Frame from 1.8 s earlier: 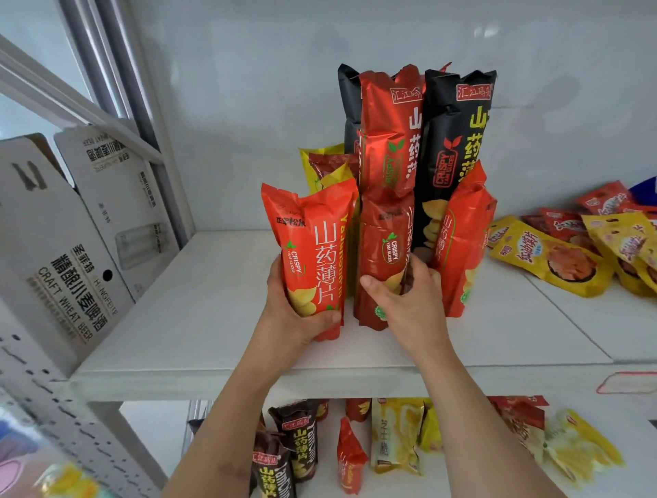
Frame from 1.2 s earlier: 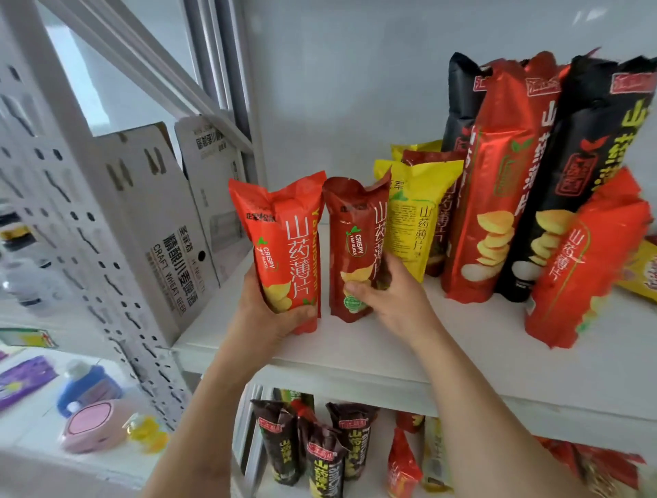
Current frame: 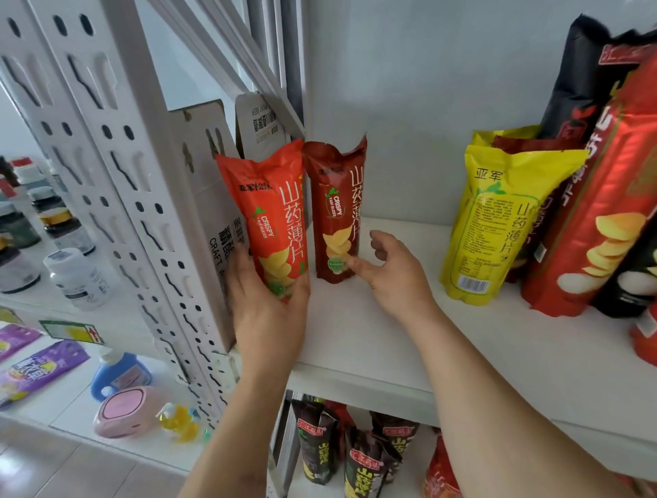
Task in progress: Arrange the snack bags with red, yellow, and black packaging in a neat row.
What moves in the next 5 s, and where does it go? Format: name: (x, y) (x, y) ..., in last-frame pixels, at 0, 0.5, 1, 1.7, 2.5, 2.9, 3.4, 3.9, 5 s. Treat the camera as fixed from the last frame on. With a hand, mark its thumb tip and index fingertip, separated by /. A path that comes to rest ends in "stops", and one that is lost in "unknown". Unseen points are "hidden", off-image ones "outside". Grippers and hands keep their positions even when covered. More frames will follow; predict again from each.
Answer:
small bright red yam chip bag: (272, 221) (255, 221) stops
small maroon yam chip bag: (336, 211) (336, 152) stops
small yellow yam chip bag: (498, 224) (498, 224) (496, 219) (500, 243) (496, 245) (476, 251) (338, 251) (308, 238) (295, 235)
small bright red yam chip bag: (647, 334) (647, 334) outside outside outside (638, 282) (449, 253) (380, 229) (360, 229)
left hand: (305, 277)/(242, 243) (455, 296)/(436, 271) (538, 284)/(449, 240) (525, 297)/(465, 244) (522, 307)/(458, 240) (505, 307)/(441, 249) (364, 308)/(327, 269) (322, 291)/(282, 251) (470, 195)/(442, 190)
right hand: (347, 257)/(373, 229) (485, 281)/(484, 272) outside (647, 328)/outside (603, 334)/outside (596, 339)/(620, 295) (422, 309)/(449, 274) (352, 282)/(382, 250) (490, 243)/(540, 221)

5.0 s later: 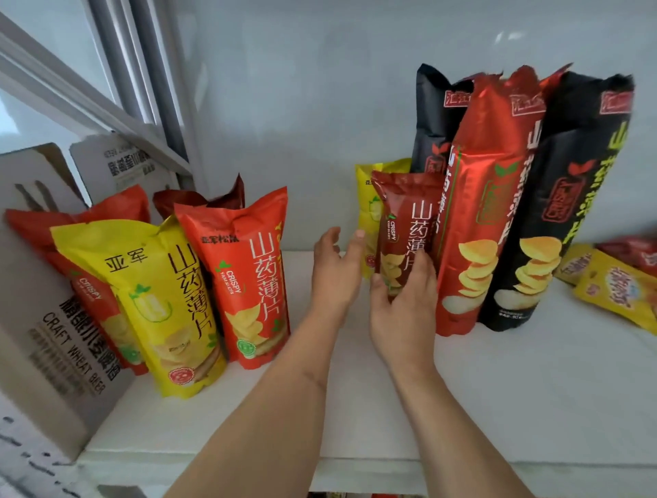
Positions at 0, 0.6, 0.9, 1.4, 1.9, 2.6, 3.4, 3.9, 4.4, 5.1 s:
small yellow yam chip bag: (372, 211) (370, 200) (366, 204) (363, 226) (361, 279) (223, 328) (205, 320) stops
small maroon yam chip bag: (407, 231) (405, 231) (403, 232) (416, 261) (449, 299) (323, 310) (302, 305) stops
tall red yam chip bag: (485, 203) (485, 203) (485, 203) (485, 203) (485, 203) (485, 203) (485, 203) (485, 203) (487, 206) (456, 224)
left hand: (358, 228)/(336, 223) (377, 208)/(362, 211) (370, 206)/(376, 213) (355, 211)/(366, 225) (343, 266)/(345, 270) (189, 330)/(187, 323) (230, 358)/(204, 333) (522, 297)/(455, 259) (515, 306)/(450, 257) (478, 333)/(420, 283)
right hand: (380, 275)/(421, 249) (382, 264)/(433, 248) (371, 257)/(433, 244) (381, 286)/(426, 270) (425, 342)/(458, 301) (299, 358)/(342, 308) (350, 364)/(380, 323) (540, 306)/(554, 289) (540, 274)/(572, 247) (523, 289)/(544, 263)

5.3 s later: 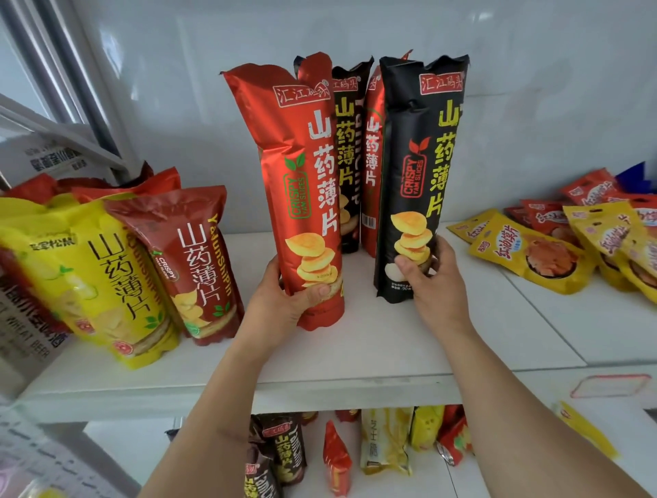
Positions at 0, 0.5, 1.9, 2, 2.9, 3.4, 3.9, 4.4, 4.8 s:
tall red yam chip bag: (300, 195) (281, 189) stops
tall black yam chip bag: (417, 180) (414, 185) (359, 172) (354, 171) (340, 166) stops
tall red yam chip bag: (373, 159) (373, 159) (373, 159) (373, 159) (373, 159) (373, 159) (399, 149) (404, 147) (408, 147)
left hand: (329, 284)/(299, 250) (371, 280)/(312, 246) (382, 252)/(344, 227) (378, 241)/(325, 222) (348, 233)/(321, 230) (420, 240)/(396, 224) (412, 221)/(369, 210) (410, 219)/(369, 206) (406, 213)/(374, 214)
right hand: (398, 255)/(424, 231) (418, 259)/(439, 230) (351, 261)/(366, 233) (357, 259)/(367, 233) (344, 263)/(360, 230) (409, 202)/(418, 196) (385, 169)/(385, 151) (389, 171)/(395, 160) (388, 172)/(406, 151)

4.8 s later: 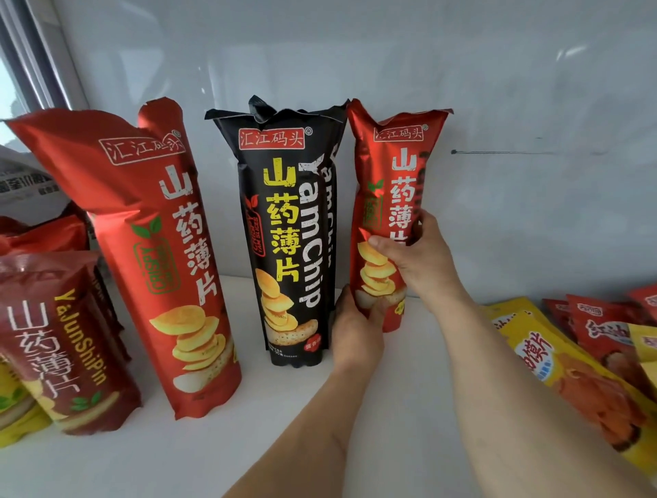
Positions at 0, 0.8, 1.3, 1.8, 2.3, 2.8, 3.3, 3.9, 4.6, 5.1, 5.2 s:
tall red yam chip bag: (159, 262) (159, 262) (145, 254) (171, 256) (249, 304) (386, 264) (386, 240) (391, 234) (395, 226) (419, 226) (419, 225)
left hand: (390, 293)/(357, 281) (330, 367)/(325, 363) (186, 378)/(177, 350) (185, 318)/(146, 291) (256, 382)/(254, 345) (388, 340)/(363, 302) (386, 297)/(361, 276) (394, 251)/(374, 241) (402, 255)/(384, 244) (426, 259)/(401, 248) (422, 265)/(401, 253)
right hand: (365, 240)/(396, 214) (365, 329)/(373, 321) (198, 387)/(229, 339) (154, 392)/(230, 315) (230, 466)/(301, 390) (350, 395)/(407, 333) (353, 349)/(399, 300) (357, 343)/(400, 292) (368, 342)/(394, 289) (388, 338)/(419, 293) (387, 338)/(415, 297)

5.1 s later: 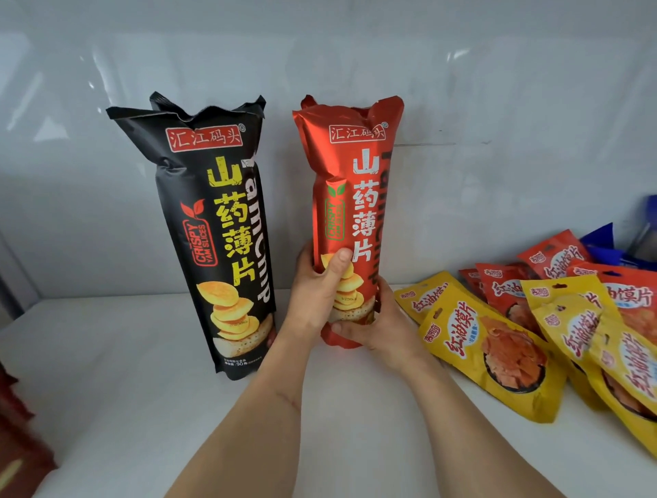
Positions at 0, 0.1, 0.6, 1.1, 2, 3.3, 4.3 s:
tall black yam chip bag: (216, 241) (216, 241) (216, 241) (216, 241) (223, 240) (255, 231) (247, 235)
tall black yam chip bag: hidden hidden hidden hidden (189, 222) hidden (213, 210)
left hand: (359, 249)/(335, 241) (356, 255)/(335, 246) (350, 292)/(330, 283) (262, 342)/(258, 341) (212, 273)/(187, 249) (254, 287)/(254, 272) outside
right hand: (334, 330)/(357, 282) (333, 329)/(354, 286) (343, 340)/(371, 313) (294, 376)/(309, 341) (233, 358)/(274, 310) (249, 347)/(304, 300) (39, 485)/(72, 442)

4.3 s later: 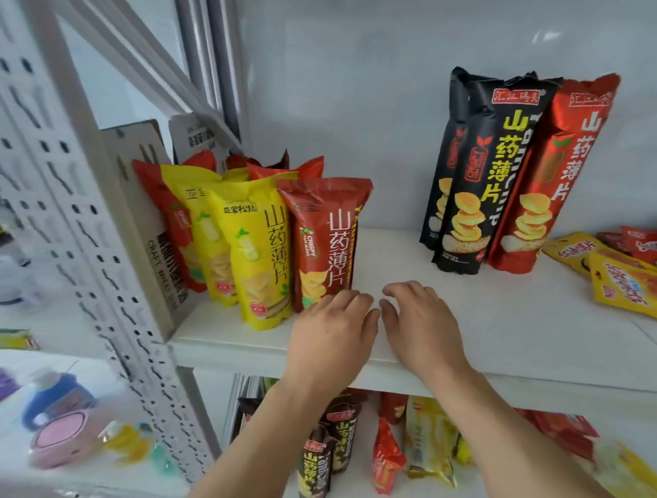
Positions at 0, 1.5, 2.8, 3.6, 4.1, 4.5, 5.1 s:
small yellow yam chip bag: (203, 234) (207, 216) (345, 302) (402, 229) (398, 205) (393, 192) (388, 172)
small yellow yam chip bag: (257, 252) (258, 255) (453, 359) (455, 264) (430, 246) (416, 235) (406, 217)
left hand: (372, 304)/(365, 302) (189, 229)/(197, 231) (351, 328)/(333, 300) (418, 234)/(394, 232) (447, 250)/(388, 214) (439, 243)/(399, 214) (424, 214)/(394, 198)
right hand: (384, 296)/(384, 282) (224, 301)/(272, 284) (426, 465)/(451, 394) (441, 313)/(468, 286) (410, 292)/(442, 274) (401, 287)/(430, 262) (394, 258)/(413, 248)

